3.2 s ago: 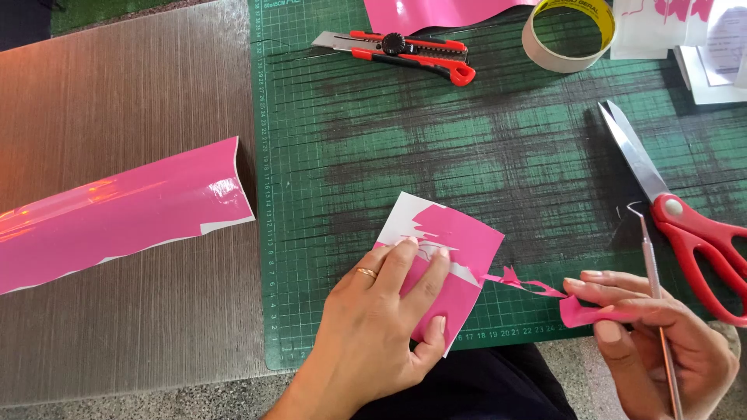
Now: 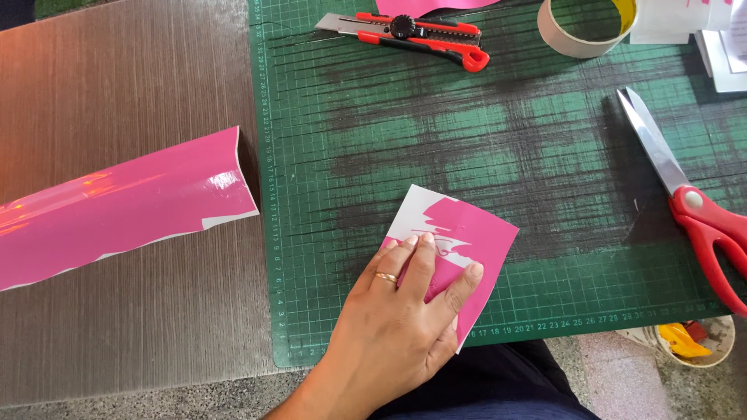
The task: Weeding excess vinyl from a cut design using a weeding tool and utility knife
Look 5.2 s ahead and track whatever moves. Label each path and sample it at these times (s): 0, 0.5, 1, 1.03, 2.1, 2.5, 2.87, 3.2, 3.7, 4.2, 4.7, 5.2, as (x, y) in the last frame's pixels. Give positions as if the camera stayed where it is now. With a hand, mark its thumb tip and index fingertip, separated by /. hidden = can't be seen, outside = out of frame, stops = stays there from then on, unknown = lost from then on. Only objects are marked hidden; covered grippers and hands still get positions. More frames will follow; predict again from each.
metal weeding hook: hidden hidden (673, 276) (673, 276) (496, 318) (487, 313) (523, 309) (541, 302) (563, 304) (595, 317) (606, 324) (578, 306)
left hand: (457, 318)/(474, 268) (455, 318)/(471, 267) (448, 309)/(458, 252) (446, 308)/(449, 247) (439, 305)/(433, 240) (439, 306)/(431, 239) (439, 306)/(432, 238) (442, 306)/(432, 239) (441, 306)/(432, 236) (454, 304)/(446, 230) (461, 299)/(451, 230) (465, 296)/(455, 222)

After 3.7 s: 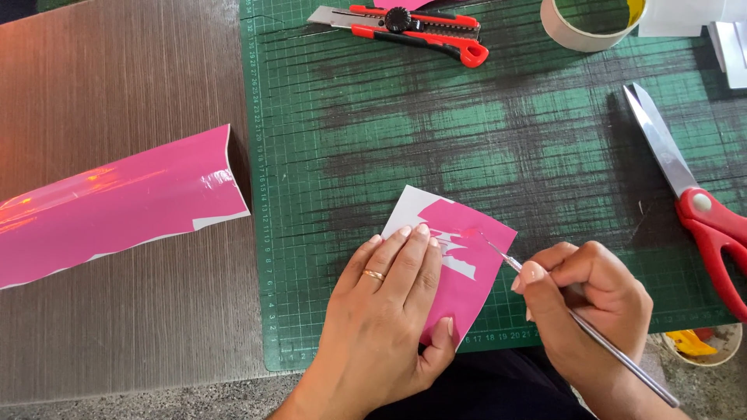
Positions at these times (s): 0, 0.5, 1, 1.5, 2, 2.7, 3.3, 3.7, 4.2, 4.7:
pink vinyl sheet: (449, 261) (452, 263) (454, 261) (455, 261) (456, 261) (458, 258) (439, 267) (439, 275) (432, 270) (430, 276)
metal weeding hook: (579, 320) (615, 336) (628, 344) (602, 324) (596, 327) (556, 319) (576, 307) (622, 230) (592, 217) (554, 243)
red and black utility knife: (406, 29) (406, 29) (406, 29) (406, 29) (406, 29) (406, 29) (406, 29) (406, 29) (406, 29) (391, 44)
left hand: (448, 316)/(439, 243) (462, 313)/(454, 237) (469, 309)/(459, 236) (473, 306)/(463, 229) (475, 307)/(464, 232) (472, 306)/(446, 240) (377, 311)/(364, 288) (417, 352)/(417, 325) (437, 363)/(429, 325) (399, 350)/(436, 322)
right hand: (526, 267)/(546, 300) (556, 285)/(582, 315) (556, 291)/(583, 319) (527, 279)/(537, 288) (530, 276)/(528, 277) (508, 291)/(527, 311) (534, 286)/(549, 289) (597, 236)/(636, 289) (600, 209)/(619, 210) (418, 59)/(418, 34)

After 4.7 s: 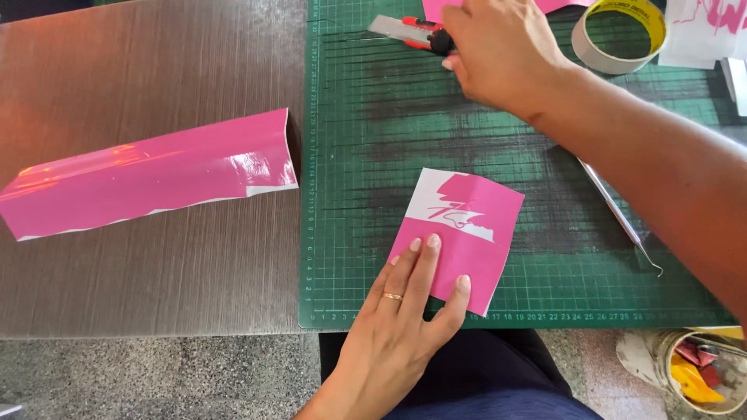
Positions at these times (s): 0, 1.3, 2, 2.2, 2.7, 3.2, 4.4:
red and black utility knife: (441, 41) (499, 224) (518, 226) (525, 231) (539, 250) (548, 253) (591, 270)
left hand: (424, 309)/(463, 281) (435, 306)/(460, 263) (444, 312)/(462, 263) (444, 314)/(461, 263) (444, 319)/(463, 261) (433, 326)/(464, 263) (437, 328)/(468, 265)
right hand: (461, 59)/(464, 37) (551, 249)/(479, 223) (551, 255)/(497, 225) (572, 249)/(508, 226) (577, 284)/(525, 236) (595, 282)/(532, 239) (631, 305)/(580, 255)

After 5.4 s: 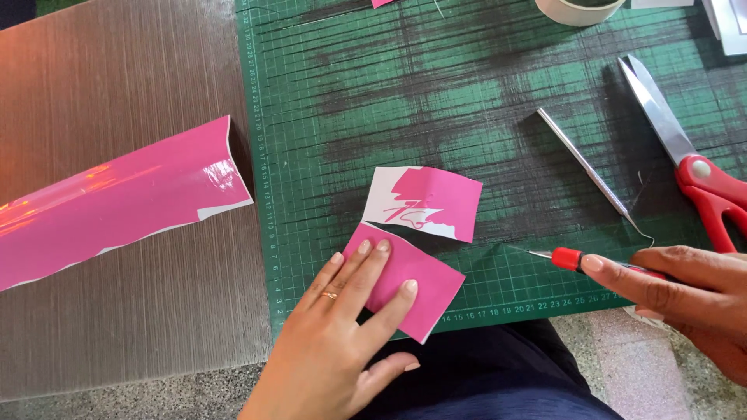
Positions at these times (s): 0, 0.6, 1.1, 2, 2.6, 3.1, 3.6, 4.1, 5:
pink vinyl sheet: (406, 278) (406, 278) (403, 276) (404, 279) (397, 272) (406, 260) (406, 257) (410, 263) (425, 250)
metal weeding hook: (595, 176) (595, 176) (595, 176) (595, 176) (595, 176) (595, 176) (602, 160) (607, 146) (496, 320)
red and black utility knife: (613, 267) (615, 270) (565, 183) (555, 139) (696, 124) outside (452, 121) stops
left hand: (420, 363)/(411, 288) (417, 346)/(410, 288) (418, 346)/(410, 290) (413, 340)/(410, 288) (416, 337)/(408, 281) (443, 343)/(418, 264) (437, 339)/(420, 265) (427, 335)/(394, 267) (429, 337)/(409, 271)
right hand: (641, 306)/(595, 254) (641, 308)/(597, 257) (526, 238)/(519, 187) (519, 198)/(520, 170) (719, 174)/(742, 129) (651, 233)/(664, 174) (527, 171)/(542, 115) (644, 187)/(631, 146) (475, 308)/(502, 327)

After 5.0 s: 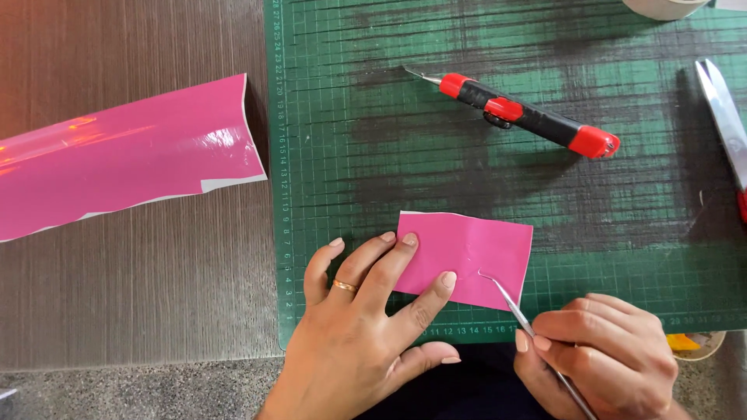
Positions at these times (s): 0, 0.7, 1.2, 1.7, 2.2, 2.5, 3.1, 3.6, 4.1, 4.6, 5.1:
right hand: (515, 328)/(546, 353) (517, 330)/(556, 368) stops

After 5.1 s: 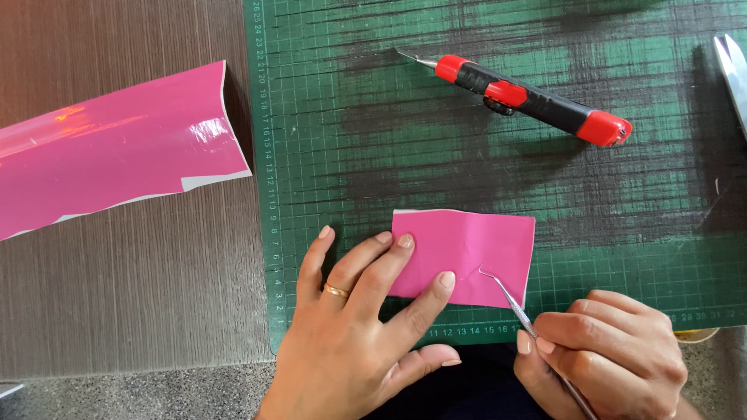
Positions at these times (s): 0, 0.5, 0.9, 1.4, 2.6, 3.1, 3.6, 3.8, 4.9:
metal weeding hook: (538, 342) (539, 340) (540, 341) (545, 340) (523, 346) (521, 351) (517, 355) (520, 355) hidden
left hand: (466, 354)/(445, 279) (453, 348)/(411, 307) (452, 347)/(397, 324) (451, 340)/(435, 275) (437, 338)/(433, 272) (439, 337)/(424, 276) (441, 340)/(429, 279) (444, 338)/(431, 277) (437, 337)/(433, 282)
right hand: (520, 329)/(564, 366) (516, 323)/(561, 363) (518, 325)/(564, 364) (520, 326)/(556, 353) (493, 317)/(534, 347) (485, 322)/(531, 354) (481, 323)/(525, 353) (486, 333)/(534, 361) unknown

